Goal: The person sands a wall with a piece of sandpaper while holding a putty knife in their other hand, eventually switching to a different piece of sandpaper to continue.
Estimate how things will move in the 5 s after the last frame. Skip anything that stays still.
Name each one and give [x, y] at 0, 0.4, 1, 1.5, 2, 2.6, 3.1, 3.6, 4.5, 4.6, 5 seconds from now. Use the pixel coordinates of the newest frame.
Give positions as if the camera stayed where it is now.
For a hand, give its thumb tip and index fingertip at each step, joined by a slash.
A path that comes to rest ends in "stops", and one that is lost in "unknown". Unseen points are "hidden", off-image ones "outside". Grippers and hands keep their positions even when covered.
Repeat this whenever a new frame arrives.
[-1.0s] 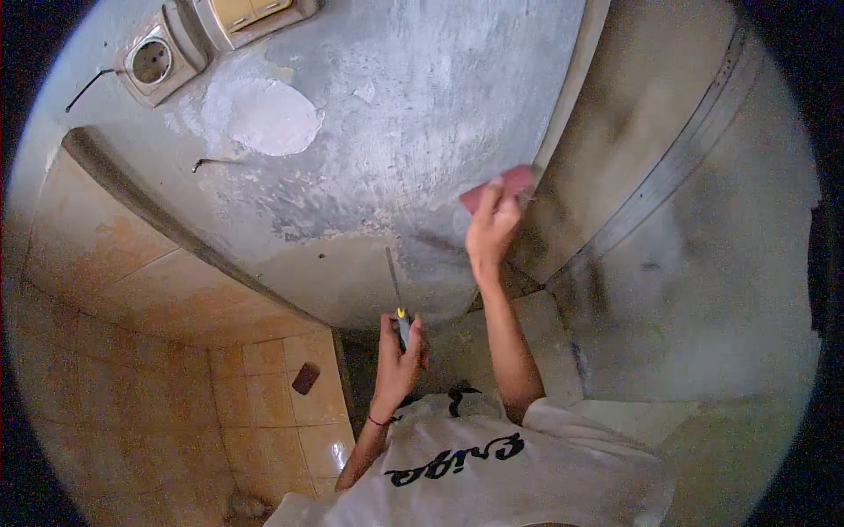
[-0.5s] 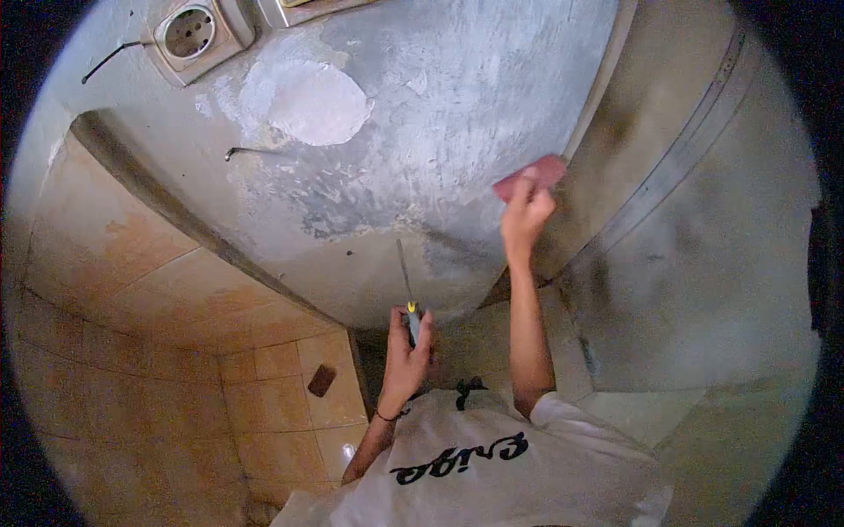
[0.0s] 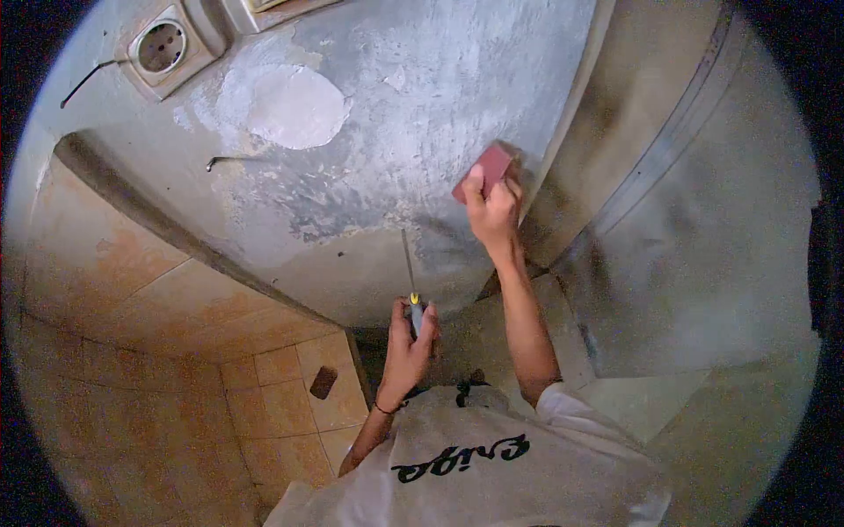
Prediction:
reddish sandpaper: [484, 173] [488, 170] [508, 169] [471, 182] [429, 190] [385, 195] [385, 194] [341, 198] [305, 206] [283, 226] [275, 234]
putty knife with grey and yellow handle: [413, 292] [420, 293] [421, 294] [416, 309] [375, 311] [356, 313] [340, 315] [335, 319] [305, 326] [305, 329] [295, 332]
left hand: [432, 311]/[423, 309] [439, 308]/[430, 312] [441, 306]/[434, 309] [438, 322]/[431, 328] [396, 327]/[389, 331] unknown
right hand: [479, 165]/[478, 181] [470, 170]/[472, 189] [489, 167]/[486, 193] [462, 175]/[463, 196] [416, 186]/[419, 209] [381, 189]/[383, 214] [373, 189]/[370, 213] [324, 200]/[334, 218] [281, 236]/[288, 227] [271, 242]/[275, 227] [264, 254]/[270, 248]

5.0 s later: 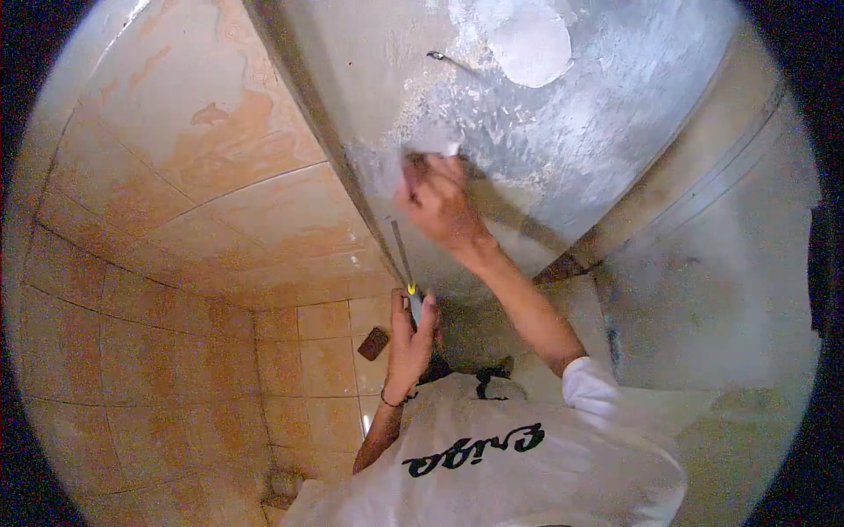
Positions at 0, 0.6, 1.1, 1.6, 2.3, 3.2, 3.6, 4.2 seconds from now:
reddish sandpaper: [422, 166] [435, 167] [466, 167] [438, 175] [410, 163] [398, 158] [418, 136] [432, 108]
putty knife with grey and yellow handle: [410, 282] [398, 286] [398, 286] [403, 278] [392, 283] stops
left hand: [429, 295]/[424, 300] [419, 301]/[413, 304] [419, 298]/[412, 301] [425, 293]/[417, 295] [411, 295]/[407, 298] [417, 295]/[408, 297] stops
right hand: [403, 184]/[411, 180] [409, 193]/[415, 189] [436, 184]/[444, 181] [418, 185]/[424, 185] [393, 179]/[401, 174] [388, 179]/[401, 180] [391, 161]/[405, 162] [403, 118]/[411, 136]

